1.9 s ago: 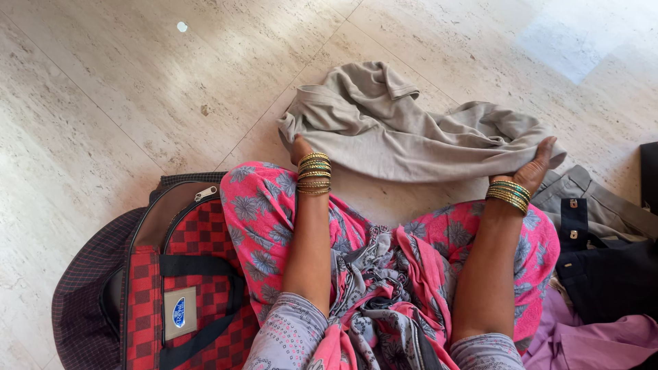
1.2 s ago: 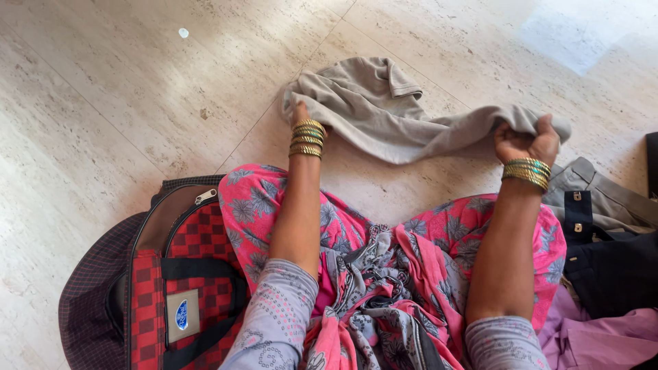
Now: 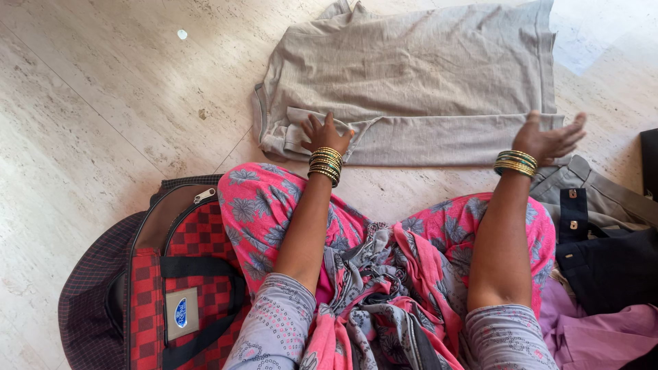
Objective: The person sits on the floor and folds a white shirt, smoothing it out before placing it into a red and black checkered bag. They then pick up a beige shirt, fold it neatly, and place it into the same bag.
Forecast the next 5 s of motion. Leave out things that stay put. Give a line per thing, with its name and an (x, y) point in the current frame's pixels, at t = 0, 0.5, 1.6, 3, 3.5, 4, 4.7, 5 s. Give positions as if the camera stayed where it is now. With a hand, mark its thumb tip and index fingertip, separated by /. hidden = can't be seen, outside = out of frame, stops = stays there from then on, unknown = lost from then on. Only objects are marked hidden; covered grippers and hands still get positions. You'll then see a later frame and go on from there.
beige T-shirt: (409, 90) (409, 90) (412, 100) (416, 104) (415, 94) (415, 97) (411, 101) (402, 101)
left hand: (353, 134)/(330, 113) (339, 133)/(338, 128) (342, 186)/(333, 167) (367, 193)/(355, 173) (338, 107)/(299, 94) (333, 113)/(287, 105) (326, 98)/(288, 82) (323, 95)/(289, 73)
right hand: (530, 119)/(579, 117) (446, 139)/(456, 116) (477, 167)/(482, 158) (558, 165)/(571, 148) (409, 138)/(439, 104) (417, 135)/(449, 102) (436, 117)/(472, 91) (435, 119)/(469, 89)

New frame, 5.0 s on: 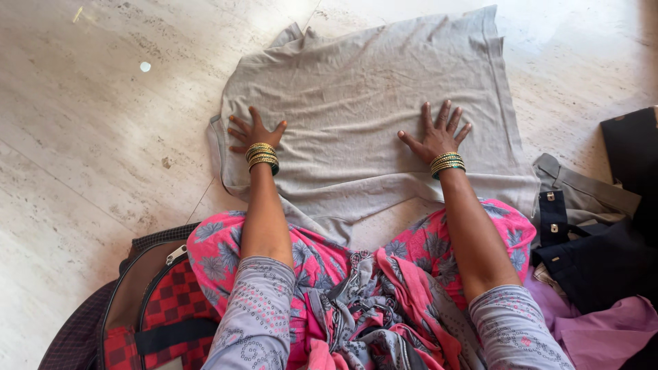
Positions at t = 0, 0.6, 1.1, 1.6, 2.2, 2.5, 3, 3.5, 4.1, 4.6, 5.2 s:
beige T-shirt: (365, 121) (366, 116) (366, 115) (365, 114) (365, 113) (361, 124) (366, 133) (369, 133) (372, 130) (381, 129) (366, 130)
left hand: (287, 124)/(251, 107) (350, 161)/(314, 135) (359, 175)/(314, 135) (359, 174)/(315, 135) (366, 191)/(349, 163) (370, 215)/(357, 185) (363, 227)/(356, 210) (361, 217)/(357, 206) (362, 211)/(360, 204) (358, 217)/(362, 215) (320, 215)/(305, 204)
right hand: (399, 135)/(427, 101) (411, 127)/(434, 99) (389, 124)/(406, 95) (421, 121)/(441, 105) (389, 188)/(394, 167) (404, 191)/(397, 175) (409, 202)/(407, 193) (410, 202)/(407, 197) (414, 199)/(413, 195) (418, 195)/(416, 187) (477, 194)/(481, 185)

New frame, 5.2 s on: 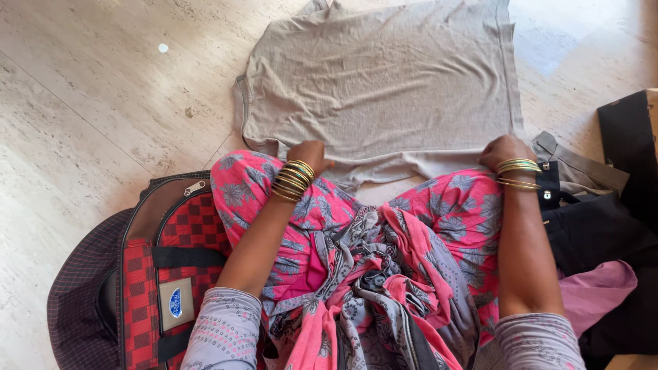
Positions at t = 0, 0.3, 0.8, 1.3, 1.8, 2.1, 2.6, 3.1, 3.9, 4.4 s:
beige T-shirt: (382, 90) (387, 86) (394, 83) (390, 79) (395, 81) (398, 79) (396, 68) (385, 71) (381, 66) (385, 65)
left hand: (333, 166)/(319, 156) (352, 197)/(347, 178) (341, 145)/(337, 143) (361, 159)/(346, 145) (338, 163)/(336, 154) (323, 146)/(326, 139) (271, 84)/(265, 80) (308, 138)/(288, 110) (379, 157)/(348, 114) (380, 161)/(349, 115)
right hand: (479, 160)/(483, 153) (497, 164)/(495, 160) (502, 178)/(497, 161) (531, 137)/(534, 137) (542, 144)/(532, 140) (547, 143)/(541, 140) (537, 83)/(545, 72) (366, 149)/(371, 119) (489, 82)/(510, 75) (460, 75)/(482, 59)

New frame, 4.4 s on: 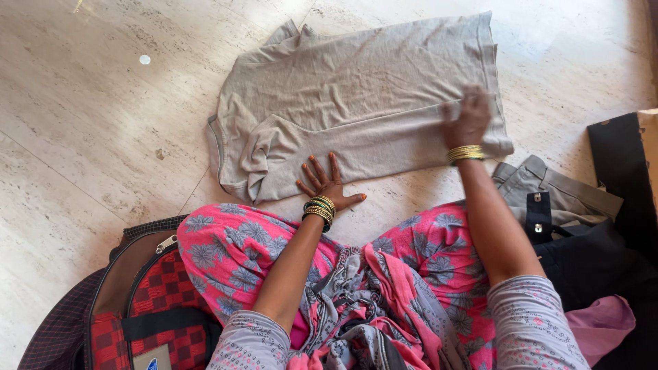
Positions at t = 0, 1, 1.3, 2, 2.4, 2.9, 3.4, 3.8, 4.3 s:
beige T-shirt: (360, 108) (359, 106) (362, 110) (362, 110) (362, 110) (371, 106) (371, 106) (375, 104) (378, 107)
left hand: (365, 201)/(329, 153) (365, 200)/(328, 151) (365, 200)/(329, 152) (366, 198)/(329, 151) (350, 197)/(336, 156) (270, 144)/(253, 127) (279, 156)/(264, 144) (251, 125)/(245, 117) (287, 158)/(268, 139)
right hand: (445, 106)/(467, 89) (475, 95)/(481, 85) (409, 132)/(405, 129) (355, 167)/(361, 136) (375, 161)/(391, 133) (381, 168)/(391, 139) stops

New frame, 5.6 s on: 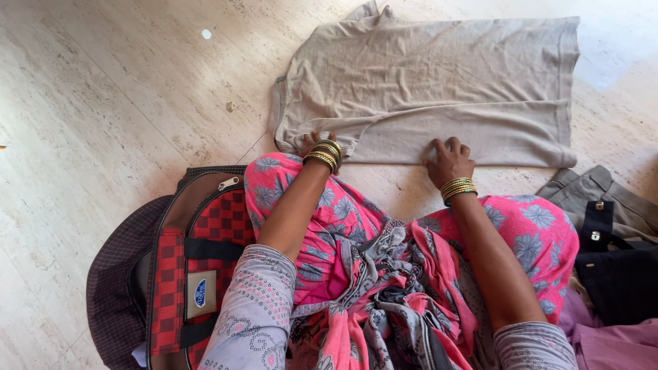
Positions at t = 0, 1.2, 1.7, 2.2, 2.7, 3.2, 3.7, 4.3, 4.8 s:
beige T-shirt: (427, 95) (418, 100) (418, 100) (417, 97) (414, 106) (411, 116) (406, 114) (407, 120) (408, 126)
left hand: (338, 173)/(331, 131) outside outside (393, 150)/(379, 122) (390, 174)/(372, 135) (385, 119)/(371, 92) (346, 111)/(320, 93) (345, 103)/(326, 91) (329, 103)/(306, 63)
right hand: (425, 164)/(433, 144) (414, 173)/(418, 158) (416, 173)/(419, 158) (409, 157)/(422, 130) (423, 155)/(438, 134) (413, 138)/(432, 110) (464, 106)/(492, 85) (474, 93)/(482, 100) (504, 81)/(516, 65)

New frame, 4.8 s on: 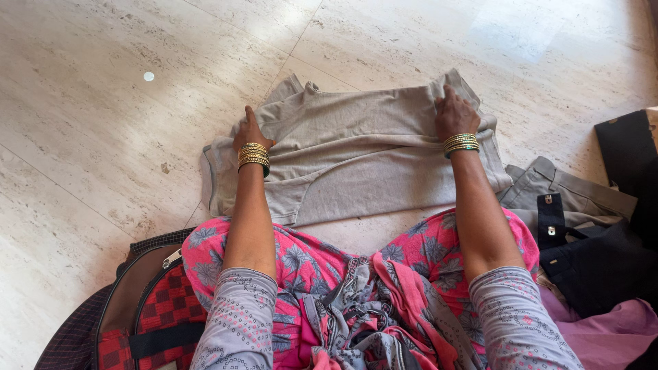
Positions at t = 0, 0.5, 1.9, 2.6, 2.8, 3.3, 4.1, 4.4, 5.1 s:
left hand: (274, 141)/(243, 105) (252, 105)/(242, 107) (271, 161)/(265, 152) (323, 171)/(306, 145) (318, 149)/(297, 135) (324, 154)/(293, 133) (346, 155)/(317, 133) (349, 152)/(321, 126) (391, 173)/(371, 136)
right hand: (439, 96)/(448, 79) (468, 82)/(468, 80) (492, 134)/(494, 122) (450, 112)/(473, 93) (390, 133)/(404, 105) (393, 133)/(414, 106) (439, 112)/(468, 91) (373, 141)/(384, 107) (454, 138)/(487, 136)

